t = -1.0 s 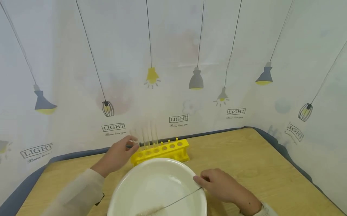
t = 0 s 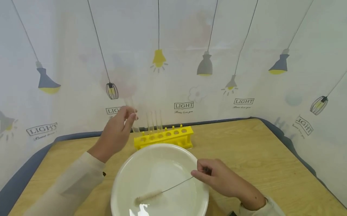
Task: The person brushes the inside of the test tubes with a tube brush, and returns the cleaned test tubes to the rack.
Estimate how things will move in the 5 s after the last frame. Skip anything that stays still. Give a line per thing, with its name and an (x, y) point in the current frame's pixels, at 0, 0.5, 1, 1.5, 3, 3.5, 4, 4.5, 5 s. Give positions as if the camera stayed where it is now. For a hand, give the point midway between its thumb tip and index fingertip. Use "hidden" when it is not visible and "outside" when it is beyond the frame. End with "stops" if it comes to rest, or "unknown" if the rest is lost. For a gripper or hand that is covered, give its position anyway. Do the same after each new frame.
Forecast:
clear glass test tube: (133, 120) (126, 139) (123, 163) (125, 173) (130, 175) (130, 175) (129, 176) stops
wire-handled tube brush: (170, 189) (169, 187) (179, 182) (180, 173) (188, 160) (186, 161) (181, 163) (177, 164) (173, 166)
left hand: (140, 115) (132, 140) (129, 162) (134, 170) stops
right hand: (196, 172) (196, 173) (206, 166) (218, 156) (225, 150) (222, 150) (217, 153) (213, 155) (209, 158)

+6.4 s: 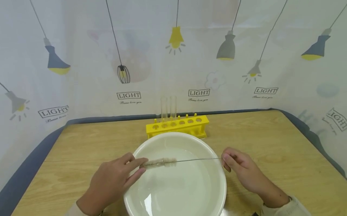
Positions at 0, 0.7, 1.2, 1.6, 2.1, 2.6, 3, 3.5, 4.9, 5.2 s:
clear glass test tube: (139, 166) (138, 167) (136, 173) (136, 174) (139, 178) (142, 177) (146, 181) (146, 182) (155, 186) (155, 187)
wire-handled tube brush: (183, 161) (181, 162) (181, 166) (180, 167) (179, 171) (176, 172) (172, 180) (169, 180) (165, 186) (165, 188)
left hand: (148, 163) (147, 164) (149, 167) (148, 168) (156, 169) (157, 170) (159, 174) (161, 174) (175, 179) (174, 181)
right hand: (222, 157) (220, 159) (222, 159) (223, 161) (221, 163) (220, 164) (215, 168) (213, 175) (207, 182) (208, 186)

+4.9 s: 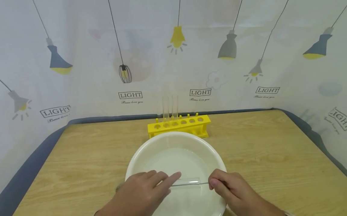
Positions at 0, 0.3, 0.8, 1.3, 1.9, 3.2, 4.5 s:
wire-handled tube brush: (167, 186) (167, 188) (169, 187) (172, 186) (175, 184) (183, 181) (190, 175)
left hand: (177, 179) (176, 181) (175, 181) (177, 182) (178, 182) (175, 180) (170, 177)
right hand: (210, 182) (210, 186) (213, 186) (217, 183) (219, 178) (226, 173) (234, 165)

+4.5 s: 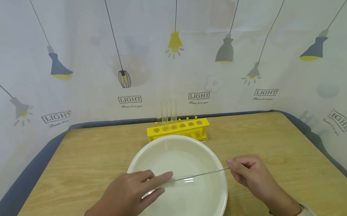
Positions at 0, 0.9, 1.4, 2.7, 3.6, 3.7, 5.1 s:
clear glass test tube: (153, 185) (145, 177) (144, 175) (144, 171) stops
wire-handled tube brush: (189, 178) (191, 170) (193, 167) (196, 164) stops
left hand: (169, 180) (159, 171) (157, 168) (154, 167) stops
right hand: (232, 168) (233, 163) (235, 162) (239, 158) (240, 156) stops

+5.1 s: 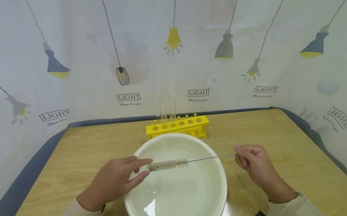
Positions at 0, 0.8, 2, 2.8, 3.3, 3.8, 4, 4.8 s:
clear glass test tube: (143, 169) (142, 168) (141, 168) (137, 167) (135, 166) (135, 167) stops
left hand: (152, 164) (153, 164) (152, 164) (146, 163) (145, 162) (145, 163) (146, 165) (147, 166)

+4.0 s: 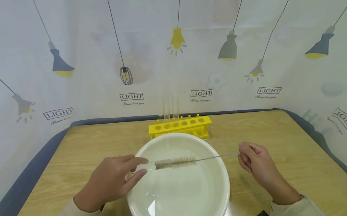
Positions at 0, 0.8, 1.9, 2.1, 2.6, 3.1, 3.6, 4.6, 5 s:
clear glass test tube: (139, 167) (139, 168) (141, 170) (140, 170) (141, 170) (141, 172) (141, 175) (146, 182) (148, 186)
wire-handled tube brush: (202, 159) (196, 161) (193, 163) (192, 163) (190, 163) (187, 167) (185, 170) (177, 178) (173, 184)
left hand: (149, 164) (150, 165) (151, 167) (151, 166) (152, 168) (153, 169) (155, 171) (162, 178) (165, 182)
right hand: (242, 149) (236, 153) (229, 155) (229, 157) (226, 159) (225, 161) (222, 164) (214, 174) (210, 179)

